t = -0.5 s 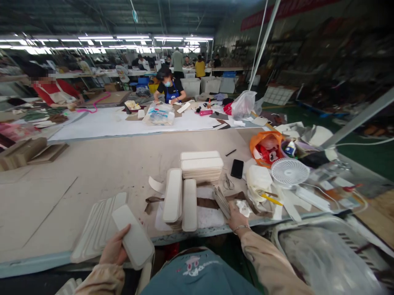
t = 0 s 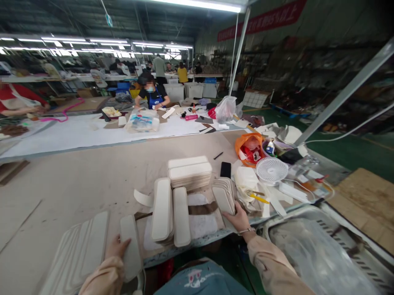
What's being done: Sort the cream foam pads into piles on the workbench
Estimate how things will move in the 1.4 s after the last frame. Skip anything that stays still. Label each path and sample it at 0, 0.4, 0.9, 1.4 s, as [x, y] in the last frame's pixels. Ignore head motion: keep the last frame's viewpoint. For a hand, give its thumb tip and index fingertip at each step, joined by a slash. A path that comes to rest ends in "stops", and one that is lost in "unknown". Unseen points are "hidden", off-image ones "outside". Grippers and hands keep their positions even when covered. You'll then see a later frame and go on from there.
thick stack of cream foam pads: [224, 197] [227, 197] [201, 216] [183, 214]
thin stack of cream foam pads: [130, 247] [140, 239] [134, 243] [134, 243]
left hand: [130, 236]/[127, 235] [147, 224]/[140, 216] [199, 221]/[192, 210] [174, 228]/[170, 213]
right hand: [224, 212]/[228, 202] [222, 208]/[226, 204] [199, 219]/[199, 207] [184, 213]/[185, 201]

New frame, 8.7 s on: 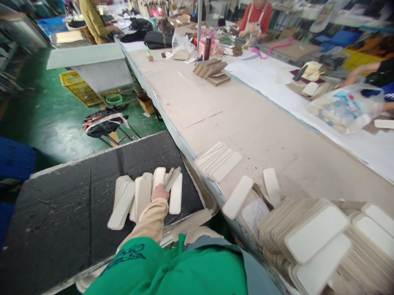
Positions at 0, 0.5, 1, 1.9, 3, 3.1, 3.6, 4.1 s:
bundle of cream foam pads: [172, 179] [167, 180] [217, 171] outside outside outside outside outside
left hand: [167, 193]/[164, 188] [170, 188]/[165, 184] [220, 175]/[218, 163] outside [387, 265]/outside [384, 264]/outside [384, 268]/outside [388, 278]/outside

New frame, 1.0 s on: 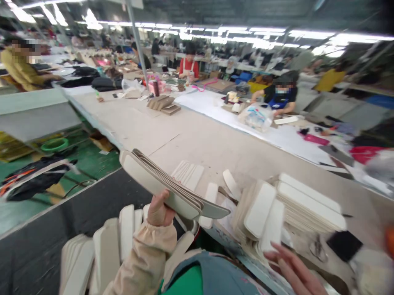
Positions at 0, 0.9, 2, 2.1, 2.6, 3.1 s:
bundle of cream foam pads: [167, 187] [282, 217] [300, 258] [299, 258] [297, 261] [297, 267]
left hand: [167, 189]/[169, 180] [298, 237]/[284, 211] [274, 209]/[299, 233] [273, 209]/[300, 234] [273, 211]/[298, 236] [275, 216]/[298, 239]
right hand: [281, 254]/[274, 240] [320, 285]/[300, 228] [327, 294]/[305, 254] [323, 293]/[305, 255] outside/[304, 256] outside/[303, 263]

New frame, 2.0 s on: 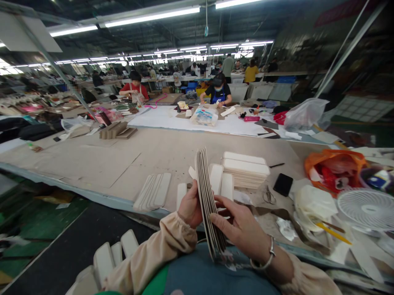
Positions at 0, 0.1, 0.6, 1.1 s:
right hand: [212, 215]/[208, 199] [211, 215]/[207, 200] [209, 222]/[207, 201] [210, 226]/[206, 205]

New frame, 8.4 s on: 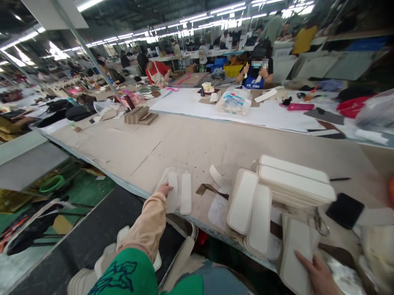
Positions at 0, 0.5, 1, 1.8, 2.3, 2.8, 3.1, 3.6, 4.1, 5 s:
thin stack of cream foam pads: [186, 193] [186, 193] [186, 193] [186, 191] [195, 195] [197, 189] stops
bundle of cream foam pads: [298, 252] [295, 249] [298, 230] stops
small bunch of cream foam pads: [172, 192] [173, 191] [168, 190] [167, 194] [175, 189] [180, 187] [181, 184] [180, 182] [170, 195] [201, 217]
left hand: [174, 184]/[174, 185] [177, 183]/[176, 185] [172, 186]/[171, 184] [167, 190]/[169, 187] [175, 186]/[177, 183] [179, 184]/[180, 181] [179, 183]/[180, 182] [178, 184]/[176, 180] [162, 182]/[172, 185] [179, 190]/[200, 179]

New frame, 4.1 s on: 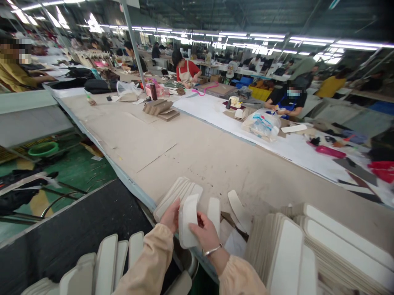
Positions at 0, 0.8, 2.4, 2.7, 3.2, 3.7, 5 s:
small bunch of cream foam pads: [188, 220] outside hidden hidden hidden hidden outside
left hand: [181, 199]/[189, 204] [294, 293]/[308, 266] unknown
right hand: [190, 226]/[190, 215] outside unknown

